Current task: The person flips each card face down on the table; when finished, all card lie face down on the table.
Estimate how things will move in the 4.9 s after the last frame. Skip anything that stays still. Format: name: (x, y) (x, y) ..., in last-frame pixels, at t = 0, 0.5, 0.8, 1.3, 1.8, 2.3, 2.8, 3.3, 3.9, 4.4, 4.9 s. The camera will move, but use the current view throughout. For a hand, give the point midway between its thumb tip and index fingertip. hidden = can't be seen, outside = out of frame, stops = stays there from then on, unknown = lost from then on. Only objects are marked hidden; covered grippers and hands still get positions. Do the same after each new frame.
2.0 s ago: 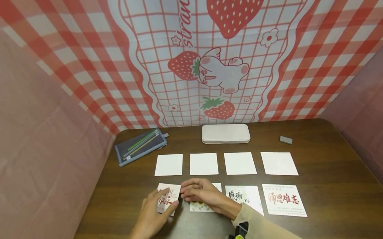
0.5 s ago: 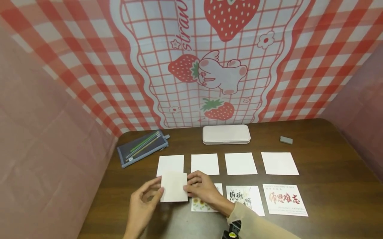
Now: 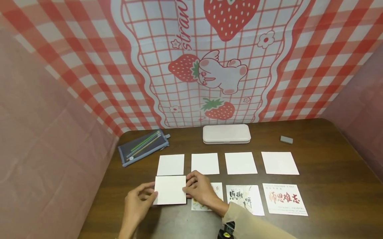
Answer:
left hand: (157, 188) (158, 192) (156, 192) (158, 193) (160, 191) (179, 184) (199, 187) (198, 189) (199, 188) (205, 193) (211, 193)
right hand: (184, 185) (182, 186) (180, 187) (181, 187) (185, 183) (206, 180) (222, 180) (225, 183) (225, 182) (223, 179) (215, 186)

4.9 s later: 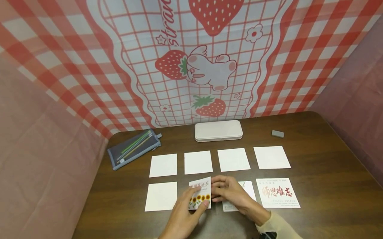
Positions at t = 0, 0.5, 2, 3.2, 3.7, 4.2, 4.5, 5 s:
left hand: (205, 193) (203, 187) (186, 191) (193, 190) (213, 190) (227, 194) stops
right hand: (208, 185) (204, 184) (212, 184) (215, 183) (233, 179) (247, 183) (248, 186) (248, 186)

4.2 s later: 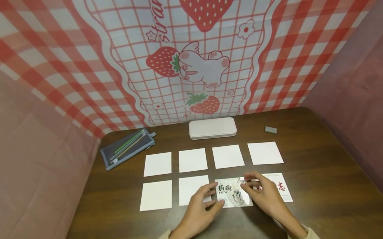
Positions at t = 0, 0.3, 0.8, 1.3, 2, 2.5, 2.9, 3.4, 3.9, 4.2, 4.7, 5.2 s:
card with black calligraphy: (233, 193) (233, 193) (233, 192) (233, 191) (232, 189) (231, 189) (231, 185) (229, 184) (231, 185) (231, 184) (233, 186) (233, 188)
left hand: (221, 191) (224, 193) (223, 192) (224, 192) (227, 195) (229, 190) (229, 187) (230, 186) (221, 182) (216, 182) (216, 186) (219, 189)
right hand: (241, 180) (242, 182) (242, 183) (242, 183) (244, 177) (247, 171) (240, 178) (231, 184) (236, 178) (241, 175) (244, 177) (243, 181)

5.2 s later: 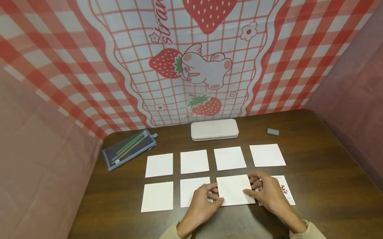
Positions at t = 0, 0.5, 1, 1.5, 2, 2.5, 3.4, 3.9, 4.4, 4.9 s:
left hand: (221, 191) (221, 190) (226, 188) (251, 190) (268, 190) (274, 190) (274, 192) (273, 187) (272, 183) (265, 180)
right hand: (245, 183) (244, 182) (247, 182) (263, 180) (277, 180) (282, 180) (291, 176) (288, 174) (272, 181) (272, 179)

